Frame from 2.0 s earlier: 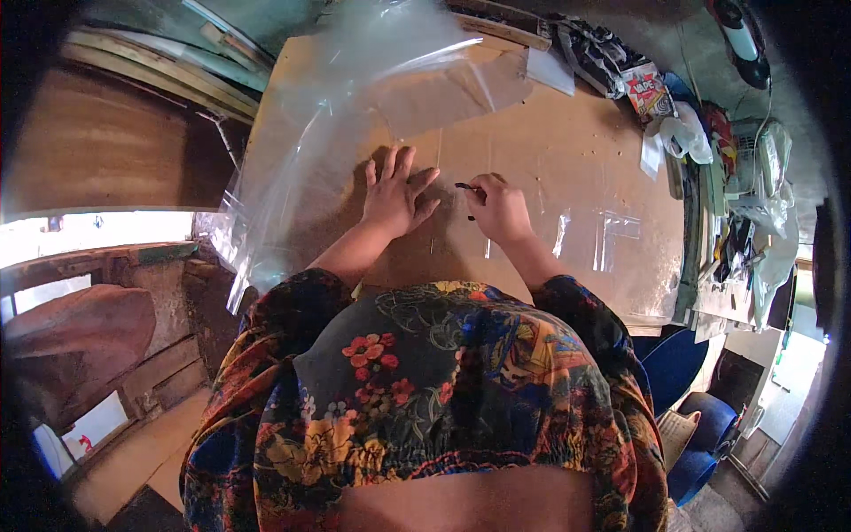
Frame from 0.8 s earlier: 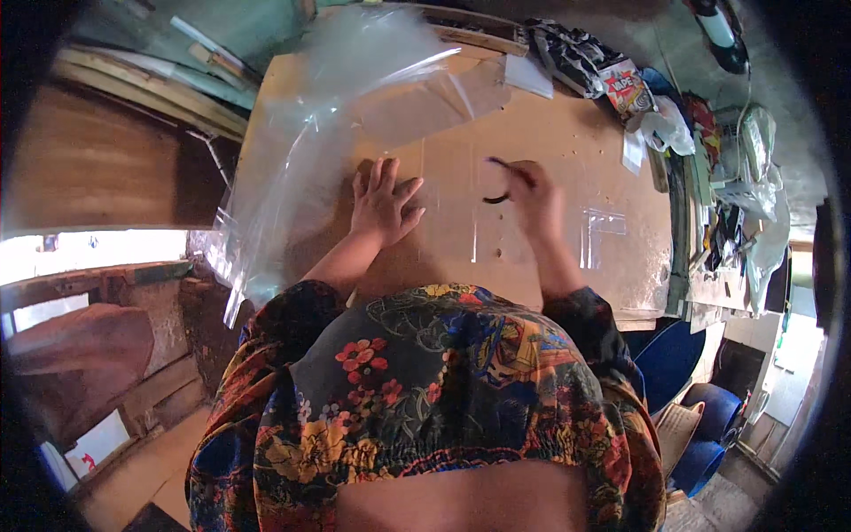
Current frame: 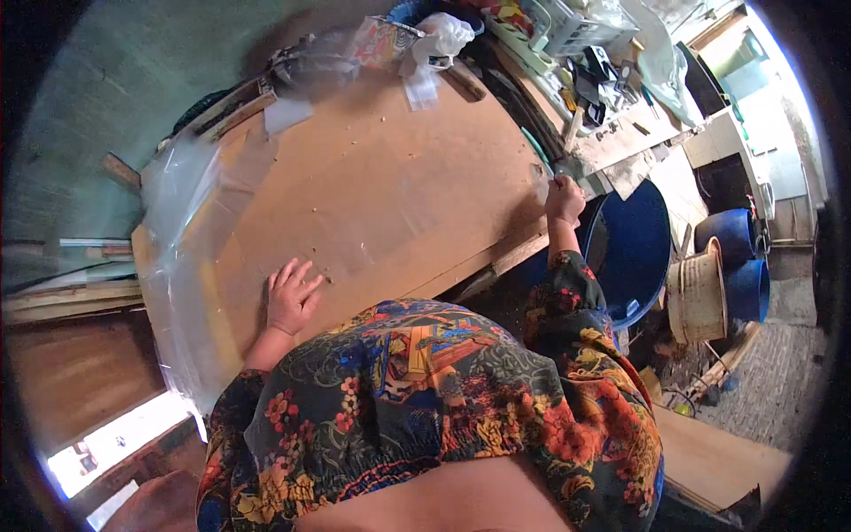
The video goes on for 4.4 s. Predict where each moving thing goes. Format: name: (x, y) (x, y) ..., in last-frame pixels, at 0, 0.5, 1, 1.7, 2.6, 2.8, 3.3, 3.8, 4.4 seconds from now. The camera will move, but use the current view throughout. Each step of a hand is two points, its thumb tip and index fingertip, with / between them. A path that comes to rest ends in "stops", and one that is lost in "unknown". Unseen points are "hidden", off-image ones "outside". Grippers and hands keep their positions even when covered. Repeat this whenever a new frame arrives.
black curved C-shaped tool: (557, 184) (538, 184) stops
clear plastic sheet: (366, 239) (369, 221) (280, 290) (204, 325) (180, 317) stops
clear plastic sheet: (239, 186) (239, 186) (239, 186) (239, 186) (251, 191) (250, 242) (320, 178) (376, 202) (333, 225)
left hand: (317, 296)/(317, 277) (297, 252)/(294, 249) (225, 354)/(221, 345) (209, 393)/(197, 379) (210, 336)/(186, 323) (245, 261)/(254, 253) (177, 232)/(188, 223) (301, 182)/(313, 176) (282, 193)/(288, 200)
right hand: (551, 180)/(555, 180) (434, 197)/(442, 167) (295, 248)/(295, 245) (189, 271)/(177, 262) (263, 191)/(263, 191) (251, 245)/(258, 242) (494, 81)/(497, 94) (359, 180)/(373, 173) (347, 178)/(366, 185)

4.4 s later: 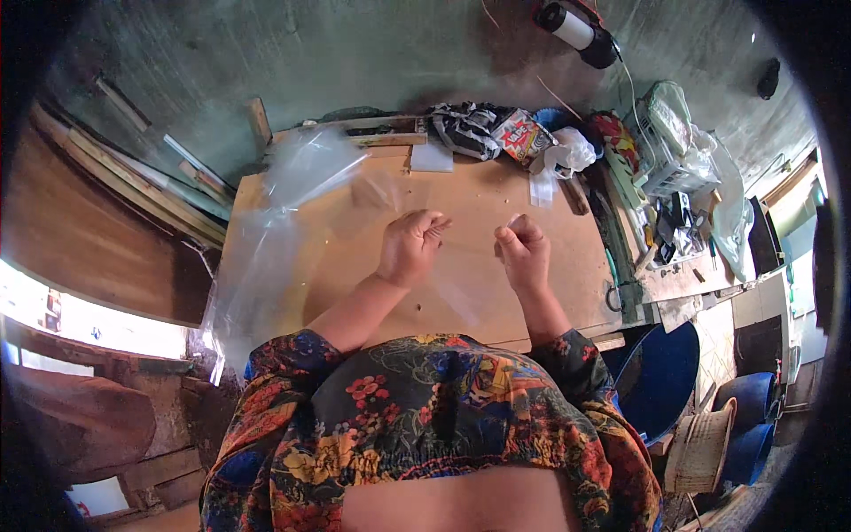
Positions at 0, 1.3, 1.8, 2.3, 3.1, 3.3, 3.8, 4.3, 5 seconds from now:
clear plastic sheet: (465, 259) (469, 238) (460, 248) (465, 238) (465, 270) (468, 269) (455, 275) (456, 263) (470, 262)
left hand: (446, 216)/(442, 224) (415, 209)/(419, 221) (443, 223)/(448, 225) (406, 201)/(404, 203) (442, 282)/(441, 254) (445, 294)/(437, 263) (400, 311)/(379, 289) (425, 271)/(416, 241) (409, 281)/(395, 248)
right hand: (497, 230)/(504, 241) (500, 208)/(501, 217) (519, 199)/(511, 204) (537, 181)/(532, 182) (485, 279)/(484, 265) (486, 277)/(487, 259) (497, 274)/(497, 252) (487, 299)/(496, 272) (533, 215)/(539, 202)

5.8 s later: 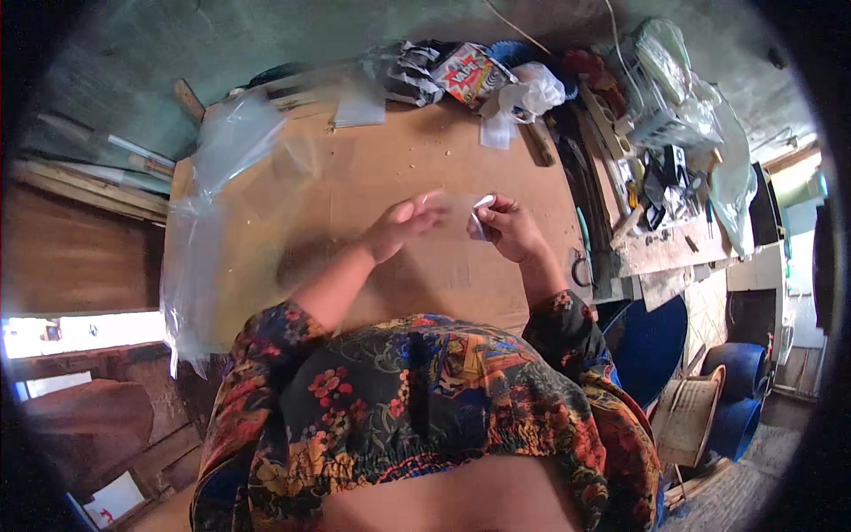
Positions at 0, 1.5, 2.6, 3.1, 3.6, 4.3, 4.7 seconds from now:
small clear plastic piece: (479, 219) (458, 232) (472, 245) (455, 252) (456, 250) (465, 239) (465, 239)
left hand: (428, 220)/(431, 199) (398, 168)/(390, 175) (374, 224)/(374, 202) (442, 242)/(448, 221) (447, 243)/(449, 215) stops
right hand: (480, 207)/(478, 207) (482, 223)/(479, 227) (483, 237)/(492, 214) (462, 265)/(469, 240) (466, 265)/(471, 241) (570, 273)/(585, 270) (583, 257)/(586, 256)

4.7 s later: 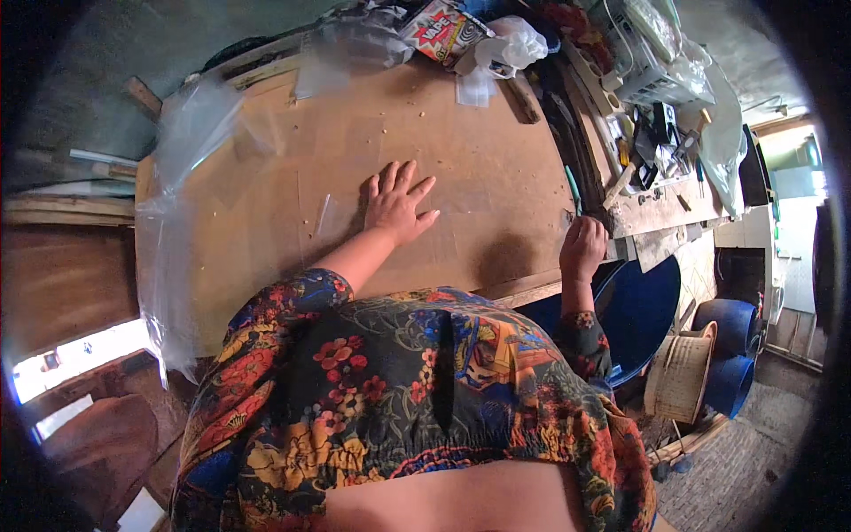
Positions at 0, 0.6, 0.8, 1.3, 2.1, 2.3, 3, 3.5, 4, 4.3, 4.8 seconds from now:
black curved C-shaped tool: (576, 223) (462, 197) (461, 197) (488, 185) (521, 228) (498, 230) (416, 235) (406, 236) (395, 237) (389, 239) (368, 237)
left hand: (432, 211)/(429, 177) (433, 215)/(431, 179) (433, 214)/(432, 178) (433, 213)/(431, 176) (340, 220)/(335, 199) (316, 214)/(311, 203) (245, 216)/(240, 192) (296, 280)/(289, 246) (274, 249)/(264, 235) (274, 258)/(263, 250) (276, 247)/(265, 224)
right hand: (576, 218)/(578, 218) (463, 196)/(468, 197) (461, 195)/(467, 197) (493, 186)/(491, 189) (530, 227)/(526, 229) (506, 225)/(502, 225) (430, 227)/(427, 225) (419, 230)/(416, 226) (405, 227)/(403, 222) (400, 229)/(397, 225) (380, 234)/(378, 228)

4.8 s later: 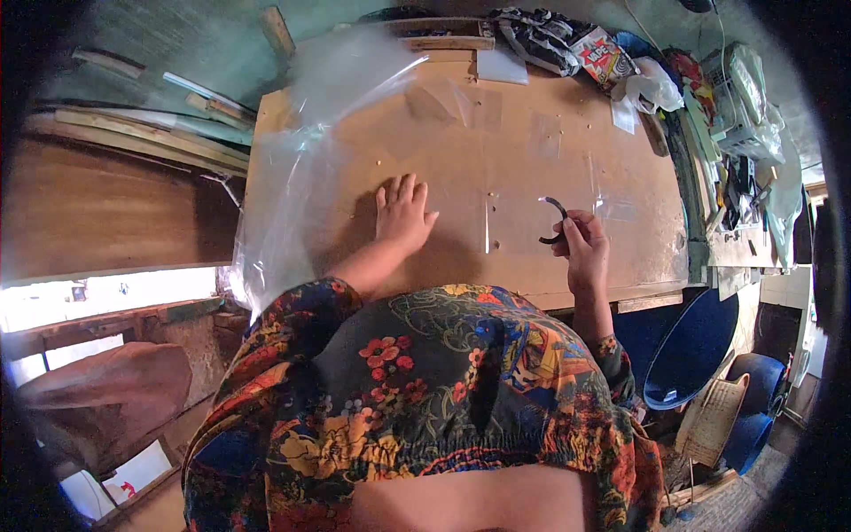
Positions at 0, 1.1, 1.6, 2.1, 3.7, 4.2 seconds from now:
black curved C-shaped tool: (564, 219) (462, 191) (451, 189) (450, 189) (682, 272) (683, 258)
left hand: (433, 213)/(424, 187) (419, 199)/(428, 174) (420, 200)/(429, 174) (419, 201)/(428, 176) (475, 258)/(489, 224) (485, 211)/(484, 205)
right hand: (568, 220)/(566, 214) (463, 191)/(461, 186) (450, 188)/(448, 184) (448, 188)/(448, 184) (669, 271)/(677, 271) (659, 241)/(672, 235)

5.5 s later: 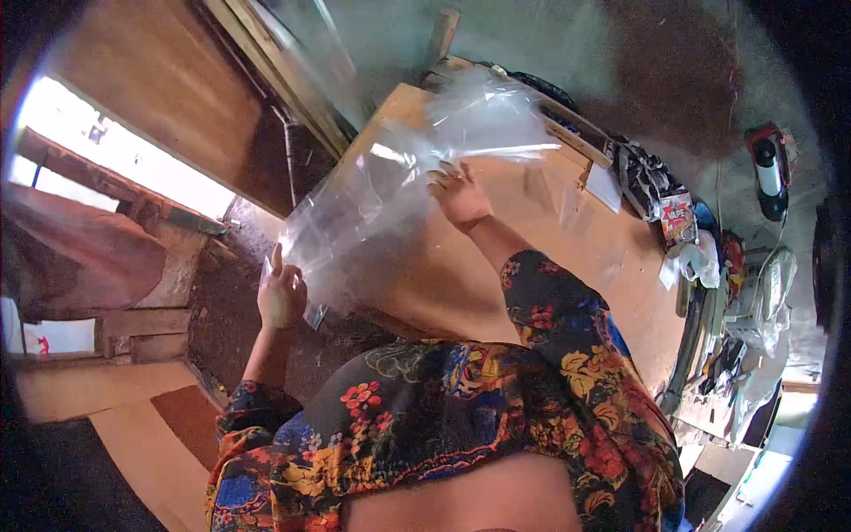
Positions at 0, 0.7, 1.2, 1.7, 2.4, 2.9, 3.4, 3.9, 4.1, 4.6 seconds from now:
clear plastic sheet: (359, 206) (373, 211) (367, 219) (357, 230) (370, 195) (386, 204) stops
clear plastic sheet: (545, 194) (545, 194) (520, 231) (456, 238) (512, 239) (555, 235) (615, 326) (589, 312) (616, 296) (597, 285)
left hand: (297, 282)/(294, 269) (300, 284)/(290, 254) (312, 257)/(306, 258) (280, 237)/(281, 246) (335, 228)/(312, 203) (422, 239)/(422, 213) (609, 317)/(603, 313) (610, 266)/(604, 272) (615, 268)/(607, 266) (570, 224)/(565, 230)
right hand: (439, 196)/(432, 185) (509, 221)/(509, 209) (498, 241)/(491, 219) (440, 238)/(417, 211) (510, 224)/(512, 188) (567, 255)/(568, 257) (618, 312)/(610, 320) (616, 313)/(613, 306) (640, 285)/(637, 296) (661, 289)/(651, 302)

